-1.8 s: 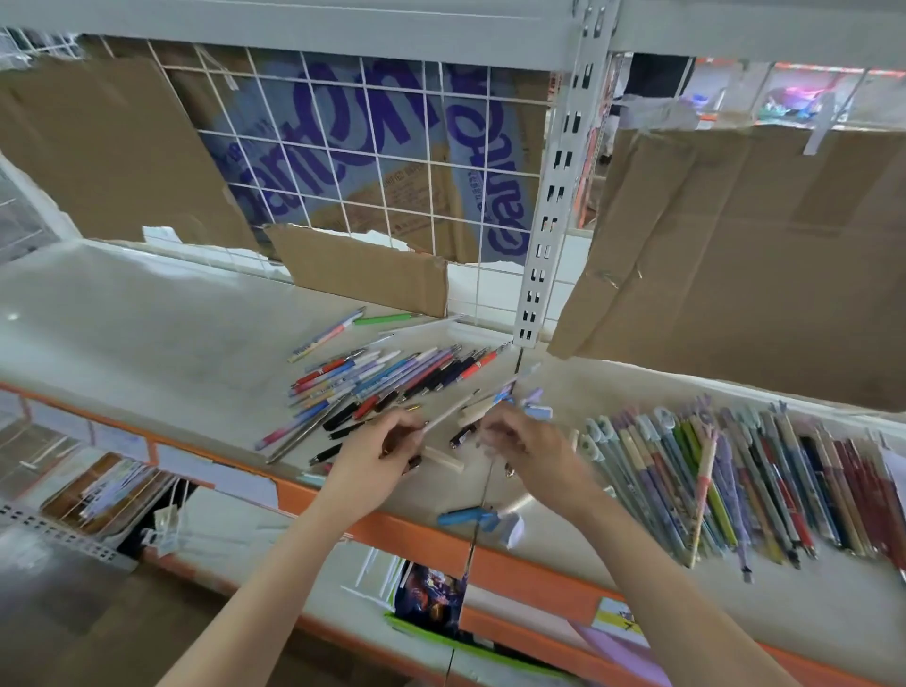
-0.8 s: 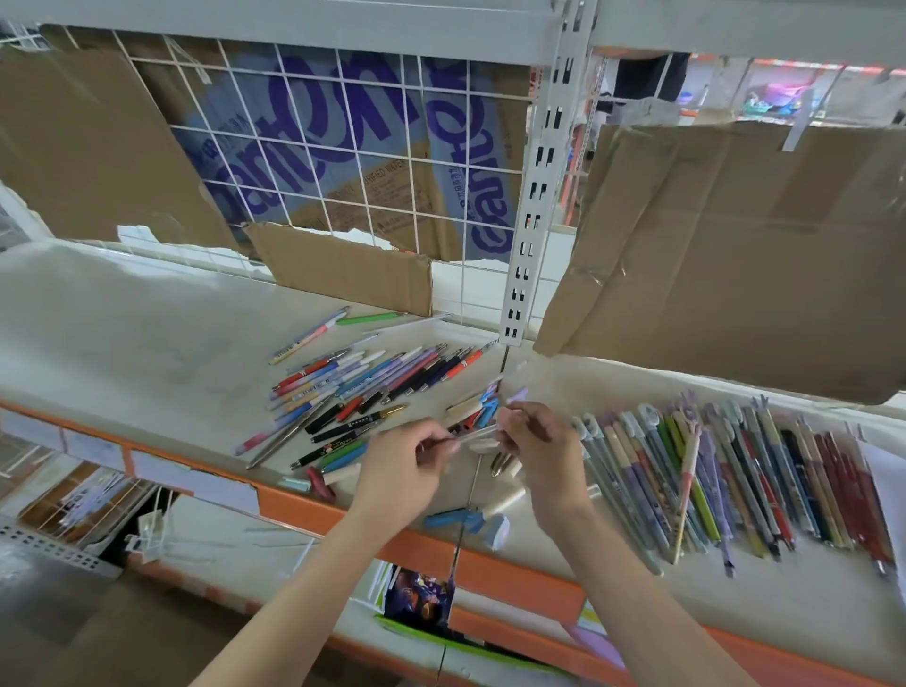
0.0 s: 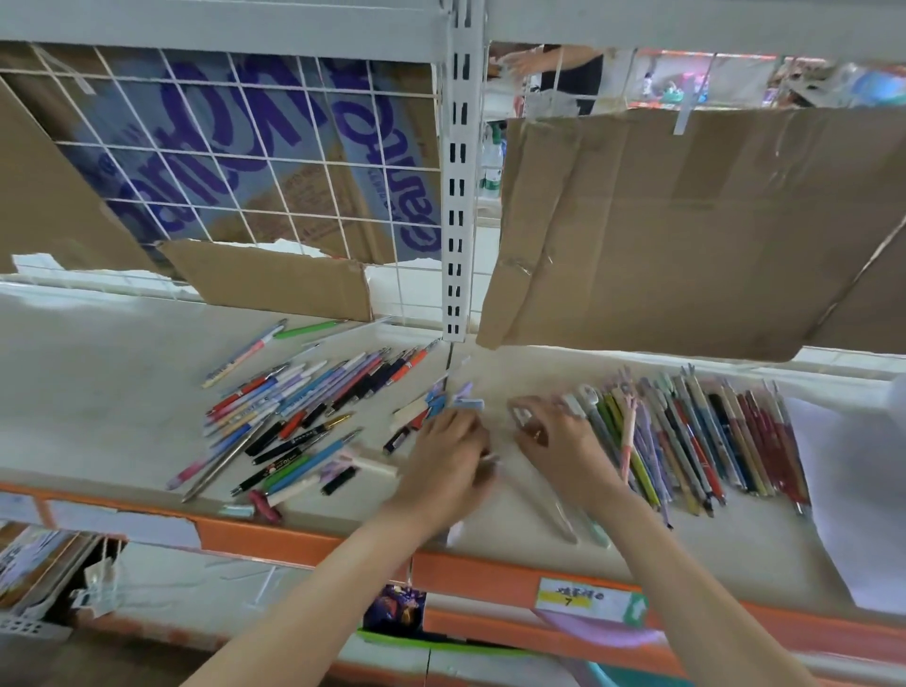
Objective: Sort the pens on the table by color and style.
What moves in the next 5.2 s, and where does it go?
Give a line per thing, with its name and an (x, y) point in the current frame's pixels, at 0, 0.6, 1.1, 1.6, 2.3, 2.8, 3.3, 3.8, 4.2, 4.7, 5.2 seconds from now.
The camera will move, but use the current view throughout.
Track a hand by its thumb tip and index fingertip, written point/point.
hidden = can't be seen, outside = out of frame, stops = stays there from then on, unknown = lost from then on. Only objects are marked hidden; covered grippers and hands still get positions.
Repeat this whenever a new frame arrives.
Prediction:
pale green pen cap: (488, 460) (453, 471) (453, 471) (453, 471) (457, 466) stops
left hand: (497, 459)/(484, 451) (440, 450)/(432, 445) (343, 378)/(339, 373) (345, 389)/(336, 383) (336, 394)/(331, 400) (360, 396)/(372, 417) (391, 445)/(408, 441) (388, 455)/(405, 457) (293, 406)/(290, 426) (312, 398)/(316, 405) (266, 399)/(264, 400)
right hand: (521, 431)/(508, 405) (554, 425)/(544, 403) (453, 430)/(448, 424) (455, 448)/(450, 449) (442, 445)/(432, 440) (445, 413)/(444, 408) (454, 406)/(451, 400) (448, 405)/(449, 402) (428, 420)/(429, 415) (436, 423)/(442, 422) (407, 427)/(413, 425)

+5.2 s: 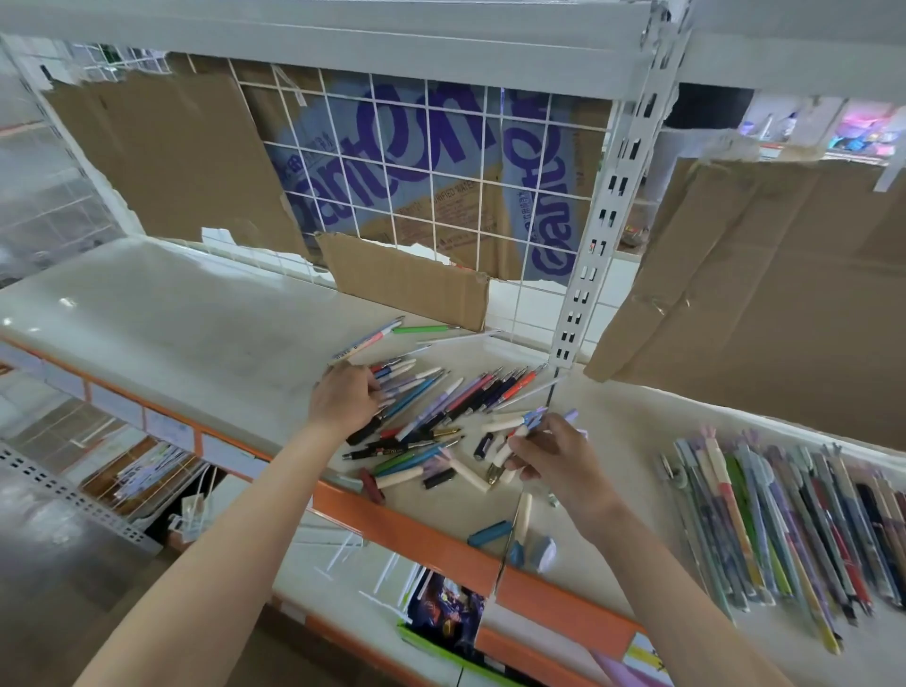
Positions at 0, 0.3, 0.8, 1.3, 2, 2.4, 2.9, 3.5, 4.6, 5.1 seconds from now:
cream pen with blue grip and tan barrel: hidden hidden hidden hidden hidden hidden hidden (454, 428) (549, 419) (623, 477)
white pen with lavender grip: hidden hidden (428, 403) (441, 427) (444, 458) stops
left hand: (381, 387)/(378, 387) (392, 396)/(372, 403) (402, 403)/(405, 406) (418, 428)/(424, 428) (352, 418)/(351, 412) (366, 387)/(366, 387) (375, 405)/(361, 410) (447, 436)/(443, 448) (397, 382)/(402, 386) (384, 395)/(381, 397)
right hand: (511, 441)/(516, 441) (524, 439)/(531, 441) (555, 479)/(558, 475) (550, 480)/(554, 476) (510, 469)/(516, 462) (503, 464)/(511, 460) (516, 462)/(524, 459) (553, 420)/(556, 421) (548, 393)/(553, 395) (596, 471)/(583, 458)

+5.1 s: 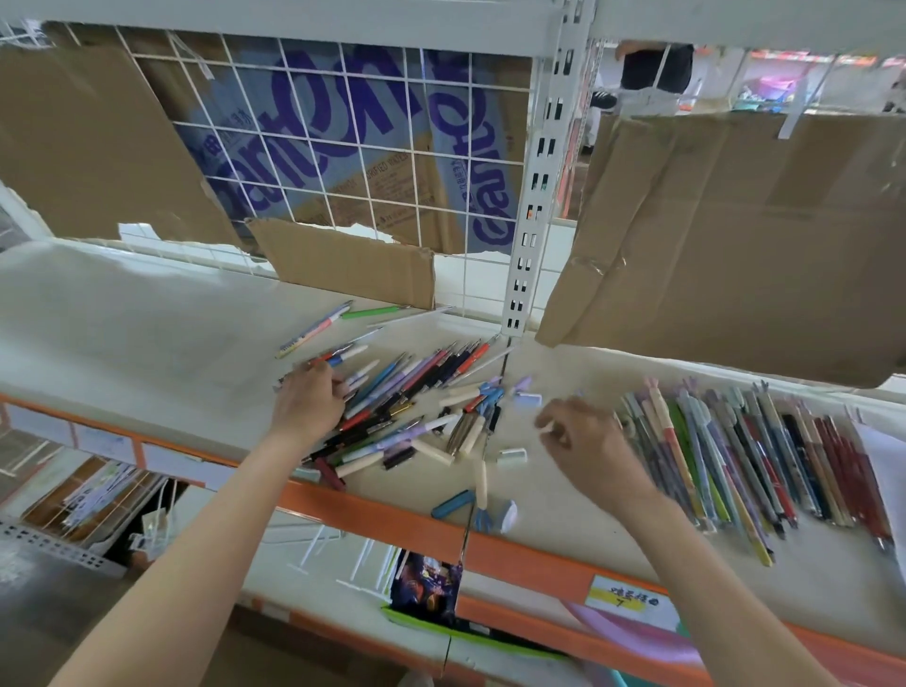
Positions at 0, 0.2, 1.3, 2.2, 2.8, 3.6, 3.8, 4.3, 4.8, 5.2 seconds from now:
cream pen with blue grip and tan barrel: (572, 433) (601, 451) (601, 451) (604, 462) (621, 457) stops
cream pen with blue topper and brown barrel: hidden hidden (465, 413) (598, 457) (607, 459) stops
white pen with pink grip: (316, 330) (316, 330) (316, 330) (316, 330) (316, 330) (316, 330) (316, 330) (316, 330) (318, 324) (335, 354)
light blue patterned pen: hidden hidden hidden hidden hidden hidden hidden (304, 328) (318, 318) (329, 349)
red and silver pen: hidden hidden (315, 360) (315, 360) (315, 360) (315, 360) (315, 360) (315, 360) (315, 360) (322, 382)
left hand: (337, 382)/(335, 384) (338, 379)/(337, 377) (441, 429)/(456, 437) (321, 405)/(327, 400) (328, 402)/(345, 389) (401, 451)/(389, 440) (415, 454)/(396, 448) (411, 442)/(400, 447) (299, 344)/(299, 337) (310, 370)/(311, 368)
right hand: (551, 431)/(537, 421) (487, 474)/(461, 472) (476, 403)/(475, 413) (592, 430)/(593, 408) (474, 415)/(459, 409) (424, 441)/(425, 432) (432, 426)/(436, 420) (467, 409)/(470, 402) (455, 428)/(452, 430) (469, 416)/(466, 418)

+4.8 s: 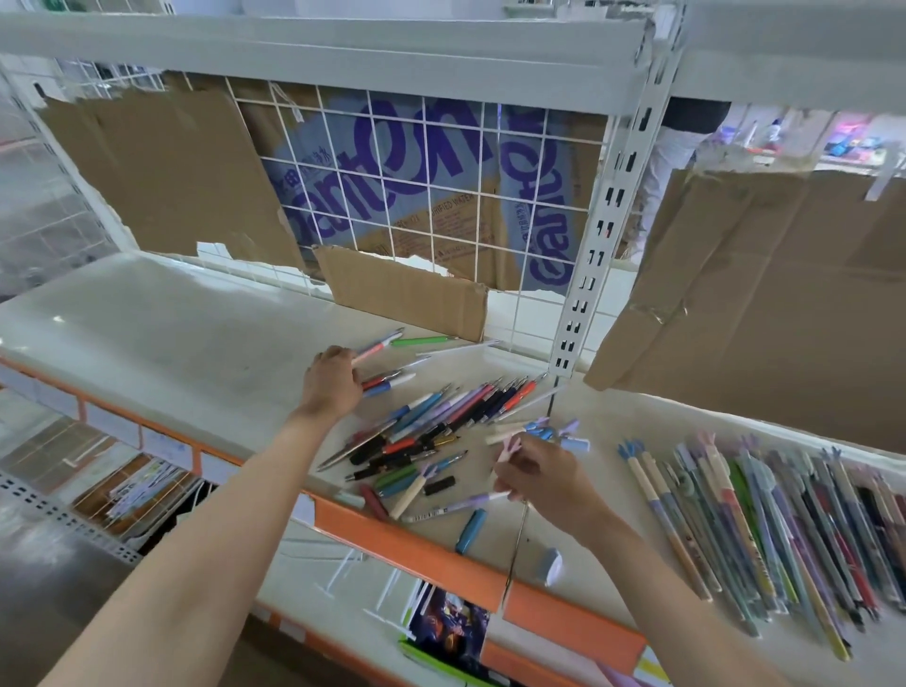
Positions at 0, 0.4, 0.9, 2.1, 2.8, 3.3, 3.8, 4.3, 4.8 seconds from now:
white pen with lavender grip: (459, 506) (459, 506) (459, 506) (459, 506) (471, 499) (456, 456) (458, 452) (489, 441) (605, 508)
white pen with pink grip: (371, 350) (385, 380) (439, 416) (577, 450) hidden hidden hidden (653, 506) hidden
green pen: (420, 341) (430, 356) (452, 365) stops
light blue patterned pen: (372, 344) (380, 375) (377, 387) stops
red and silver pen: (377, 380) (373, 408) hidden (384, 411) stops
left hand: (351, 367)/(351, 360) (359, 394)/(360, 392) (410, 429)/(426, 424) (447, 446)/(450, 451) (471, 487)/(457, 478) (450, 464)/(447, 462) (450, 458)/(448, 457) (476, 441)/(493, 458) (386, 409)/(387, 410)
right hand: (500, 468)/(498, 469) (515, 456)/(513, 459) (539, 392)/(530, 394) (560, 398)/(566, 395) (536, 416)/(517, 402) (536, 419)/(541, 419) (534, 412)/(536, 411) (495, 423)/(487, 419) (592, 459)/(589, 453)

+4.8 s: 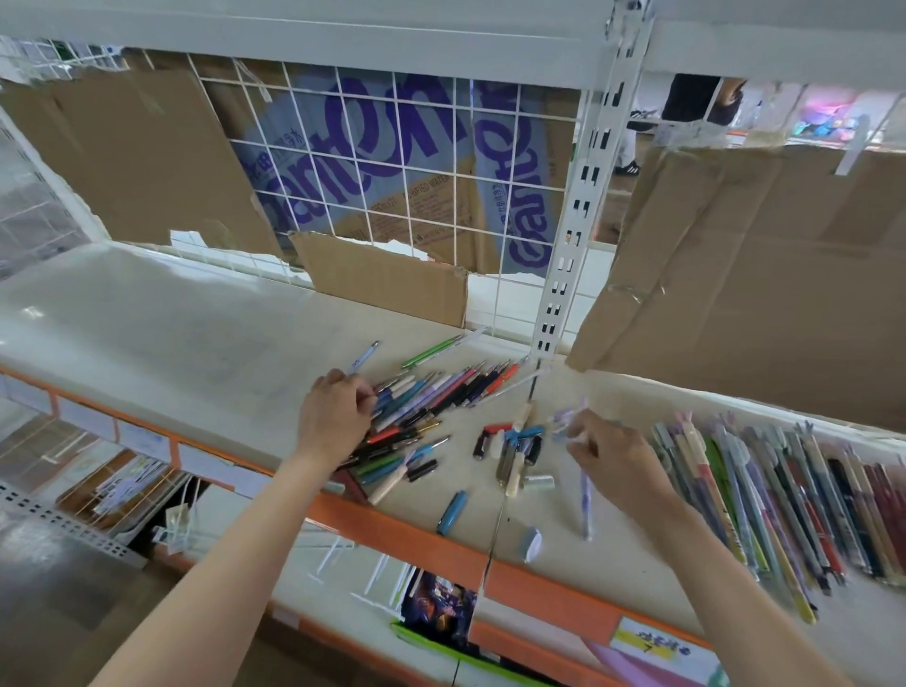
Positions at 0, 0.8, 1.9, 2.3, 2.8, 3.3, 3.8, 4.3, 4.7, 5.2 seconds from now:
cream pen with blue grip and pink barrel: hidden hidden (472, 412) (489, 403) (597, 502) (619, 486) (619, 486) hidden hidden hidden
white pen with blue grip and red end: hidden hidden hidden hidden hidden (351, 393) (342, 412) (362, 419) (411, 434) (474, 455)
left hand: (367, 395)/(368, 396) (364, 406)/(366, 402) (446, 422)/(451, 438) (470, 409)/(471, 432) (364, 407)/(365, 399) (335, 400)/(346, 395) (329, 418)/(335, 413) (356, 418)/(356, 415) (395, 434)/(409, 438) (462, 465)/(471, 487)
right hand: (573, 439)/(569, 434) (524, 417)/(525, 414) (507, 391)/(517, 386) (505, 387)/(501, 391) (581, 439)/(587, 433) (524, 445)/(516, 444) (415, 482)/(417, 468) (452, 443)/(453, 438) (493, 395)/(489, 409) (498, 420)/(487, 444)

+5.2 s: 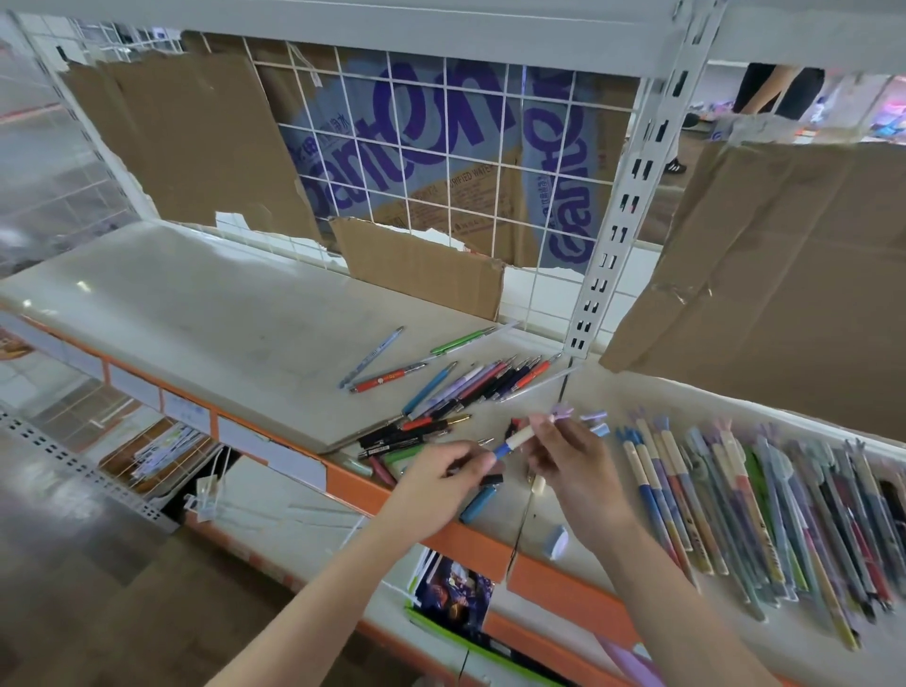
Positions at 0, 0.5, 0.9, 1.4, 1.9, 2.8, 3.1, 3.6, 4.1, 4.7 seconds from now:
white pen with blue grip and red end: (504, 448) (568, 434) (629, 505) hidden hidden hidden hidden hidden hidden hidden
cream pen with purple grip and blue topper: hidden hidden hidden hidden hidden hidden hidden (457, 380) (525, 409) (584, 420)
left hand: (492, 457)/(500, 479) (551, 431)/(554, 469) (486, 437)/(492, 432) (468, 441)/(476, 433) (489, 450)/(489, 447) (507, 467)/(509, 462) (476, 403)/(474, 402) (456, 377)/(448, 375) (499, 418)/(512, 420) (567, 425)/(573, 454)
right hand: (530, 414)/(517, 438) (571, 416)/(562, 438) (613, 462)/(625, 426) (669, 473)/(664, 434) (665, 463)/(654, 422) (538, 453)/(553, 458) (541, 453)/(561, 462) (562, 442)/(569, 433) (586, 396)/(586, 394) (603, 393)/(590, 408)

